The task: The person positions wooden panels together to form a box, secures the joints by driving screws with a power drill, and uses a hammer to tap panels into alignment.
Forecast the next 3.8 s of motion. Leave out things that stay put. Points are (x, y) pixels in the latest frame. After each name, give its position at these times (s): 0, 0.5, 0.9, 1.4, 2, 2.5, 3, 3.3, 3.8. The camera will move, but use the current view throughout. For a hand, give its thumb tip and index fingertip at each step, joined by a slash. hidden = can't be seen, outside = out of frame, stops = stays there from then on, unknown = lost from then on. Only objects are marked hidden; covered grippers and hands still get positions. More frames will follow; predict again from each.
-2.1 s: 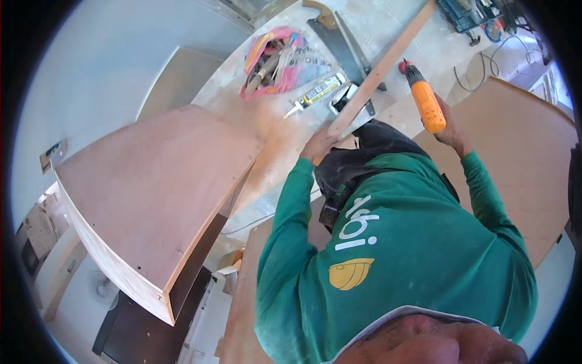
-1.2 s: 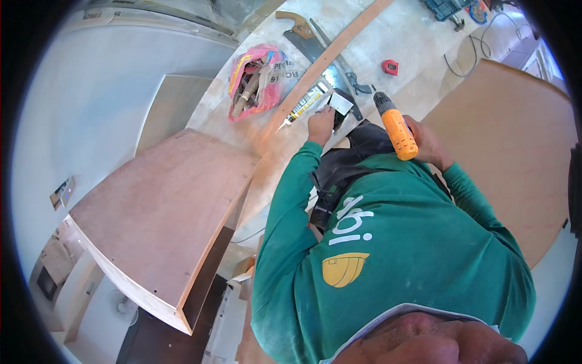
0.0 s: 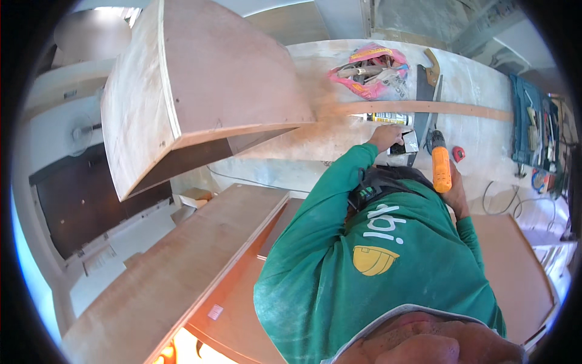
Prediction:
orange cordless drill: (440, 165) (427, 149) (390, 135) (384, 127) (364, 111) (351, 87) (323, 72) stops
black screw: hidden hidden (280, 128) (276, 133) (254, 128) (232, 125) (234, 116) (231, 121) (235, 115)
left hand: (403, 142)/(397, 137) (343, 120)/(345, 120) (270, 127)/(272, 121) (262, 133)/(265, 130) (245, 132)/(251, 129) (238, 122)/(246, 116) (223, 123)/(237, 115) (224, 127)/(241, 120) (228, 119)/(246, 117)
right hand: (434, 177)/(439, 165) (419, 166)/(419, 155) (375, 156)/(369, 141) (370, 150)/(360, 136) (351, 137)/(340, 125) (345, 118)/(330, 110) (324, 103)/(310, 98) (326, 103)/(312, 98) (325, 100)/(309, 94)

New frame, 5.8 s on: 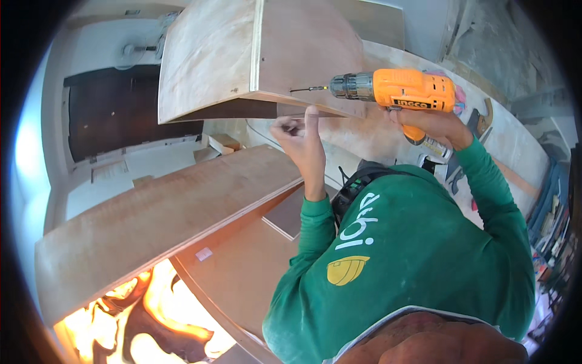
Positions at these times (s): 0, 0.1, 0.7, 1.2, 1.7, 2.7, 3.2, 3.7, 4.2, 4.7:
left hand: (312, 110)/(291, 113) (321, 99)/(269, 103) (318, 80)/(282, 83) (317, 83)/(278, 83) stops
right hand: (394, 116)/(382, 100) (400, 115)/(388, 95) (403, 113)/(391, 102) (396, 115)/(386, 102) (397, 119)/(388, 106) (396, 121)/(385, 112) (393, 120)/(382, 111) (391, 119)/(379, 109) (391, 120)/(380, 112) (390, 115)/(380, 103)

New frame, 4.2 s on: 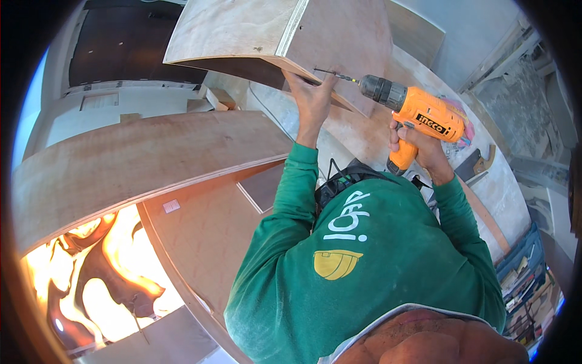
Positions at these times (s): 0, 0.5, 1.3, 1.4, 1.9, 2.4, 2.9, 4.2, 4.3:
orange cordless drill: (423, 111) (425, 106) (424, 112) (423, 112) (425, 110) (420, 113) (411, 113) stops
right hand: (402, 131)/(393, 120) (403, 126)/(397, 111) (402, 130)/(398, 116) (401, 131)/(397, 117) (404, 127)/(399, 111) (398, 128)/(392, 115) (400, 132)/(393, 114) (400, 126)/(399, 108) (399, 126)/(397, 108)

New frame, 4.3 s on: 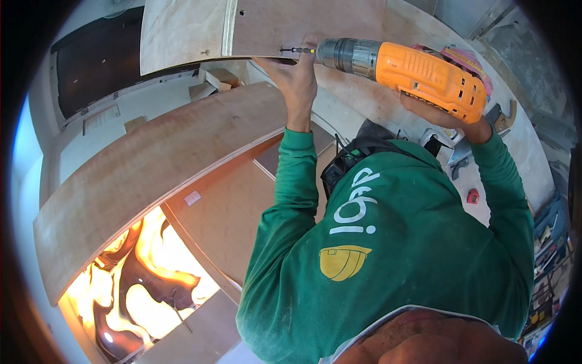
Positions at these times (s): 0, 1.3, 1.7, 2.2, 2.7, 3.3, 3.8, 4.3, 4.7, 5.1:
orange cordless drill: (416, 77) (412, 67) (407, 73) (403, 65) (455, 91) (466, 155) (418, 173) (398, 175) (387, 168) (399, 127)
left hand: (313, 46)/(260, 33) (320, 44)/(263, 34) (318, 43)/(264, 35) (321, 42)/(263, 32) (303, 54)/(270, 34) (269, 42)/(275, 17) (259, 39)/(276, 16) (265, 40)/(285, 9) (254, 50)/(257, 31) (255, 54)/(219, 29)
right hand: (402, 94)/(397, 75) (403, 88)/(389, 66) (395, 85)/(391, 62) (399, 87)/(387, 57) (431, 102)/(432, 81) (441, 153)/(445, 139) (398, 166)/(405, 157) (374, 160)/(387, 147) (364, 136)/(373, 123) (404, 138)/(414, 126)

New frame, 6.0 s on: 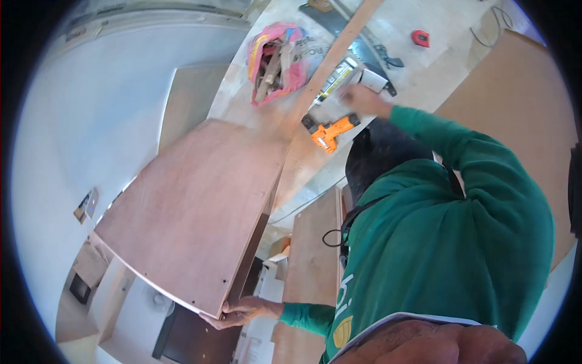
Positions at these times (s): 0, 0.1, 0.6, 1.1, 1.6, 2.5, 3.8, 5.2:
claw hammer: hidden hidden hidden hidden (309, 28) (299, 145) (242, 257) (233, 251)
left hand: (222, 308)/(201, 310) (210, 301)/(187, 303) (222, 308)/(201, 311) (218, 300)/(199, 304) (215, 296)/(197, 300) (214, 283)/(193, 294) (217, 240)/(209, 239) (204, 293)/(187, 264)
right hand: (344, 99)/(343, 97) (367, 69)/(363, 67) (272, 73)/(267, 68) (273, 79)/(263, 75) (316, 24)/(315, 18) (327, 165)/(310, 147) (253, 253)/(243, 255) (247, 269)/(240, 236)

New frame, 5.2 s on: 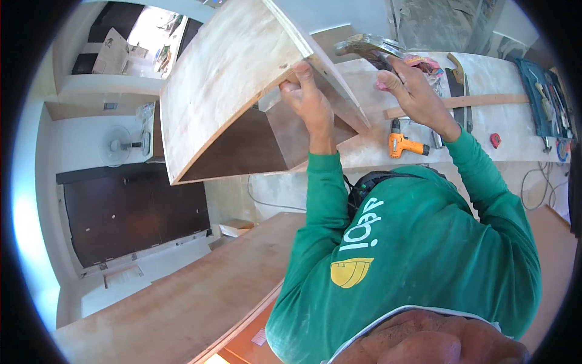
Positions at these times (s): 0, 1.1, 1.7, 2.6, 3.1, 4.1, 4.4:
claw hammer: (382, 62) (433, 99) (456, 108) (466, 105) (477, 99) (471, 144) (473, 131)
left hand: (301, 65)/(293, 58) (256, 104)/(263, 79) (254, 101)/(257, 83) (322, 101)/(307, 100) (345, 110)/(337, 107) (367, 135)/(355, 129) (368, 135)/(356, 127)
right hand: (382, 75)/(382, 70) (424, 88)/(422, 85) (452, 107)/(455, 118) (462, 108)/(464, 118) (477, 107)/(479, 109) (473, 151)/(478, 151) (475, 139)/(479, 139)

